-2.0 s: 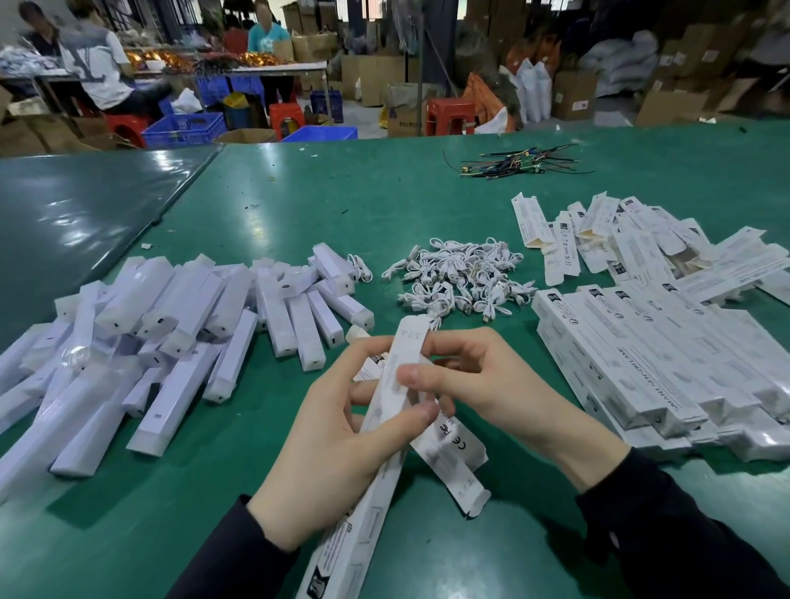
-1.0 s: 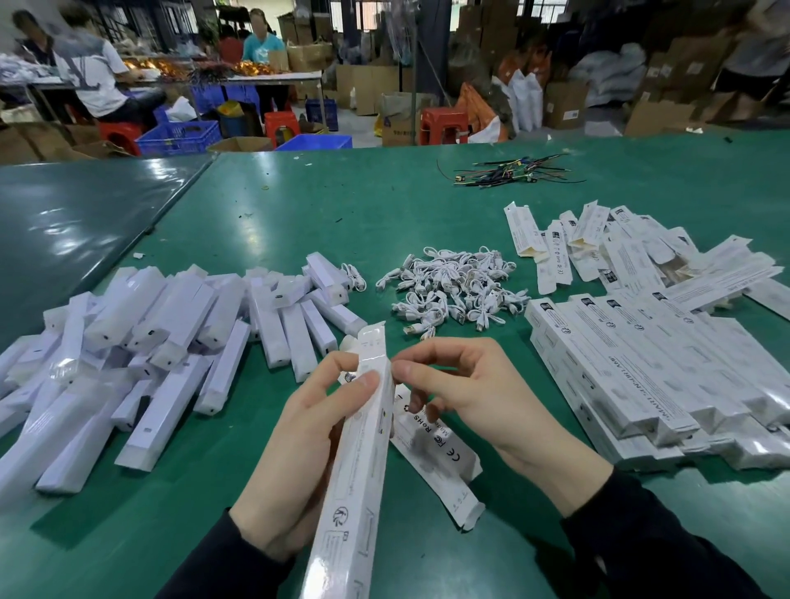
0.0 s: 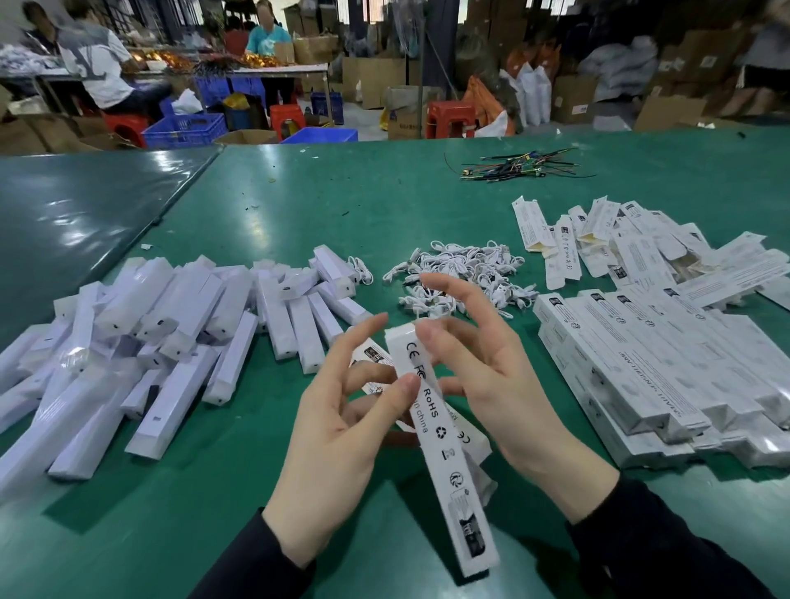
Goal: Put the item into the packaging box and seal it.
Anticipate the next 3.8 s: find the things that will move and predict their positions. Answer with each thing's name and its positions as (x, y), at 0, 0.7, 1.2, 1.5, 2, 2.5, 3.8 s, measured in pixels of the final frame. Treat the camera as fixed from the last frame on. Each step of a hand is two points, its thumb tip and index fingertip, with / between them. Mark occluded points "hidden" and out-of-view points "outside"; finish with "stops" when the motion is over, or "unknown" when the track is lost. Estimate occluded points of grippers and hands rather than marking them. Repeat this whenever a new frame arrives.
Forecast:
long white printed packaging box: (442, 447) (437, 474) (414, 465) (423, 465) (436, 477) (445, 478) (407, 482)
left hand: (431, 380)/(404, 322) (433, 406)/(405, 337) (421, 396)/(406, 339) (411, 394)/(416, 353) (428, 407)/(424, 371) (426, 411)/(419, 388) (424, 404)/(406, 387)
right hand: (413, 329)/(411, 287) (423, 334)/(397, 310) (425, 332)/(414, 287) (413, 329)/(406, 308) (407, 361)/(409, 332) (408, 361)/(410, 336) (416, 356)/(389, 358)

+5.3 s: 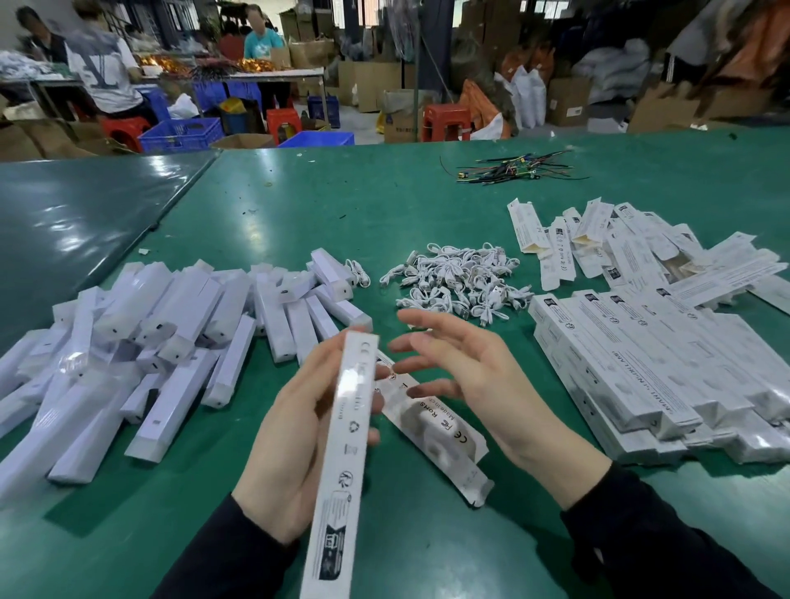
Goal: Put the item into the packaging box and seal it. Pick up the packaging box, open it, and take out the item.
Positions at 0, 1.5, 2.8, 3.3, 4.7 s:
long white printed packaging box: (426, 424) (426, 424) (417, 410) (388, 409) (414, 455)

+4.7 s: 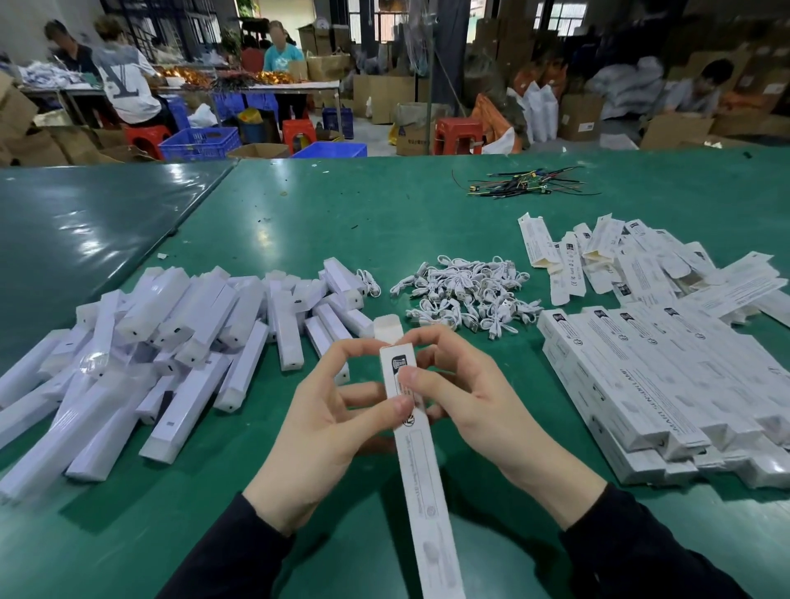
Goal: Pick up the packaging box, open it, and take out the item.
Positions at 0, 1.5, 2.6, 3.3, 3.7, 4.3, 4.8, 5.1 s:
long white printed packaging box: (420, 467) (427, 487) (323, 492) (322, 384) (333, 401) (283, 374) (309, 383) (355, 398)
white bar lamp: (326, 347) (326, 347) (326, 347) (326, 347) (326, 347) (326, 347) (310, 351) (415, 316)
coiled white USB cable: hidden hidden hidden hidden (428, 357) (447, 363) stops
left hand: (412, 403)/(393, 353) (428, 428)/(400, 388) (385, 383)/(407, 394) (340, 348)/(348, 353) (361, 349)/(361, 375) (267, 319)/(281, 344) (283, 323)/(303, 346) (343, 344)/(381, 364)
right hand: (400, 374)/(392, 354) (411, 371)/(399, 368) (404, 379)/(397, 355) (434, 362)/(426, 342) (433, 363)/(448, 372) (368, 384)/(361, 362) (376, 348)/(367, 344) (473, 327)/(455, 319)

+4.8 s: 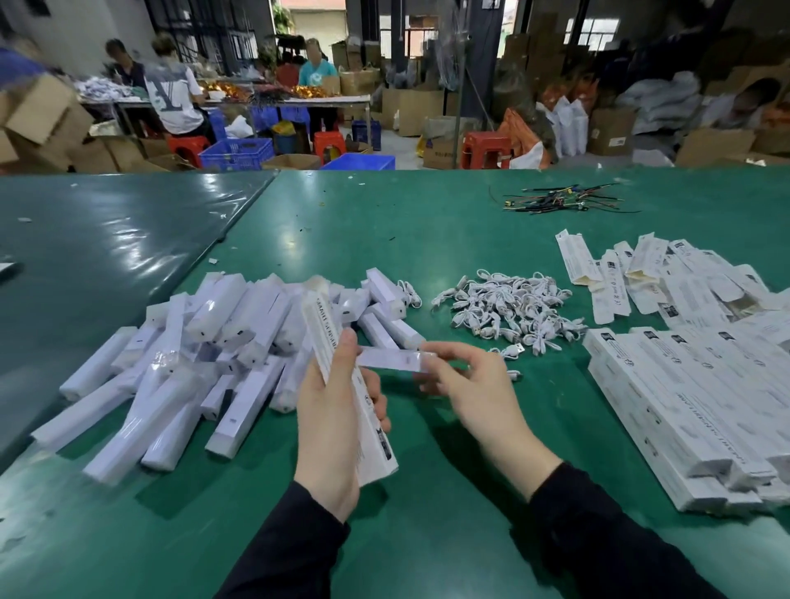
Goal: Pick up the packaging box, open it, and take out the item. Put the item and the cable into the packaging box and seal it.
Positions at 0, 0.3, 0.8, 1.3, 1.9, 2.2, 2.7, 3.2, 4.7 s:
long white printed packaging box: (348, 389) (398, 406) (430, 412) (436, 428) (455, 441) (454, 447) (434, 431) (442, 437) (449, 454)
white bar lamp: (393, 359) (493, 331) (571, 302) (573, 332) (570, 348) (589, 364) (694, 405) (705, 419) (567, 361)
left hand: (347, 330)/(362, 354) (404, 354)/(434, 374) (437, 376)/(463, 397) (449, 379)/(476, 413) (469, 406)/(472, 457) (482, 407)/(477, 445) (447, 384)/(478, 412) (461, 382)/(495, 418) (481, 412)/(488, 450)
right hand: (425, 358)/(417, 354) (524, 342)/(505, 333) (571, 332)/(546, 307) (582, 314)/(558, 321) (559, 326)/(533, 338) (555, 329)/(517, 332) (559, 353)/(496, 340) (553, 363)/(500, 356) (530, 340)/(509, 330)

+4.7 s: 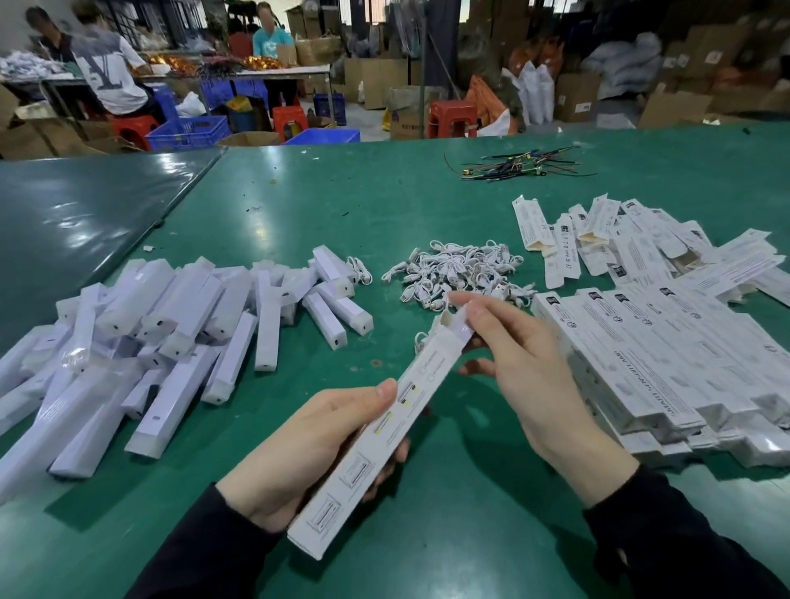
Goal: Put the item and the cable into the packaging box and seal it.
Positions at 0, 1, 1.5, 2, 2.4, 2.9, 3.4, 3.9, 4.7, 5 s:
long white printed packaging box: (380, 435) (387, 436) (386, 467) (350, 415) (323, 414) (331, 427) (324, 416) (320, 403) (313, 363) (315, 367)
coiled white USB cable: (437, 350) (437, 350) (437, 350) (437, 350) (407, 375) (388, 408) (380, 389) (420, 331) (408, 360) (409, 367)
left hand: (408, 388)/(426, 426) (408, 405)/(427, 380) (423, 434)/(443, 403) (367, 358)/(394, 372) (371, 388)/(370, 369) (388, 414)/(393, 384) (373, 394)/(369, 367) (376, 345)/(362, 351) (324, 379)/(350, 319) (323, 398)/(357, 327)
right hand: (468, 308)/(446, 300) (440, 345)/(424, 373) (440, 416)/(423, 412) (463, 334)/(456, 319) (424, 367)/(423, 365) (396, 391)/(385, 374) (371, 415)/(372, 352) (429, 336)/(416, 329) (420, 367)/(406, 368) (418, 378)/(404, 375)

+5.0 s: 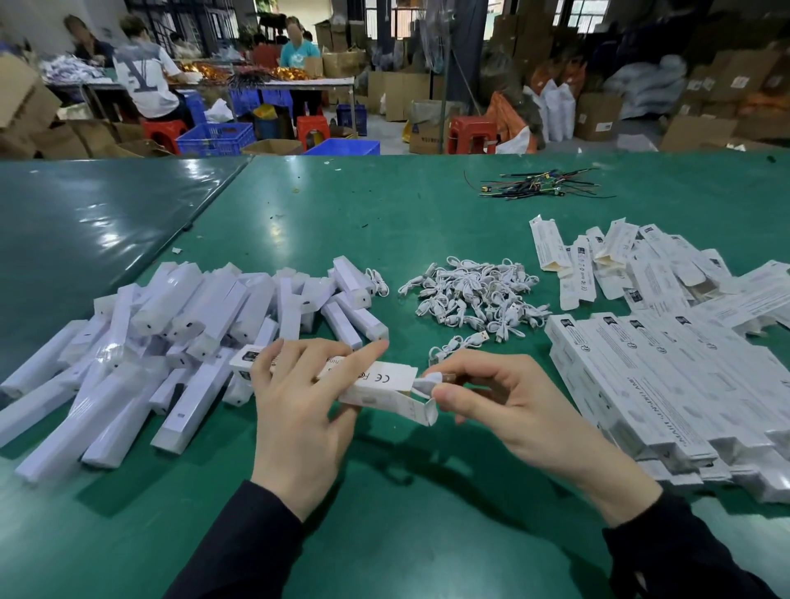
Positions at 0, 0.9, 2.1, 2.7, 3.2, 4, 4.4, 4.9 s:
long white printed packaging box: (333, 375) (341, 390) (413, 394) (400, 461) (413, 463) (388, 463) (419, 483) (421, 490)
left hand: (340, 406)/(375, 339) (355, 421)/(393, 351) (443, 428)/(435, 331) (444, 427)/(420, 370) (430, 387)/(431, 352) (433, 436)/(430, 364) (444, 439)/(454, 382) (451, 446)/(439, 389)
right hand: (433, 393)/(419, 389) (416, 405)/(419, 406) (476, 336)/(468, 335) (421, 384)/(424, 378) (437, 368)/(437, 366) (433, 369)/(446, 353) (442, 370)/(439, 345) (440, 368)/(417, 362)

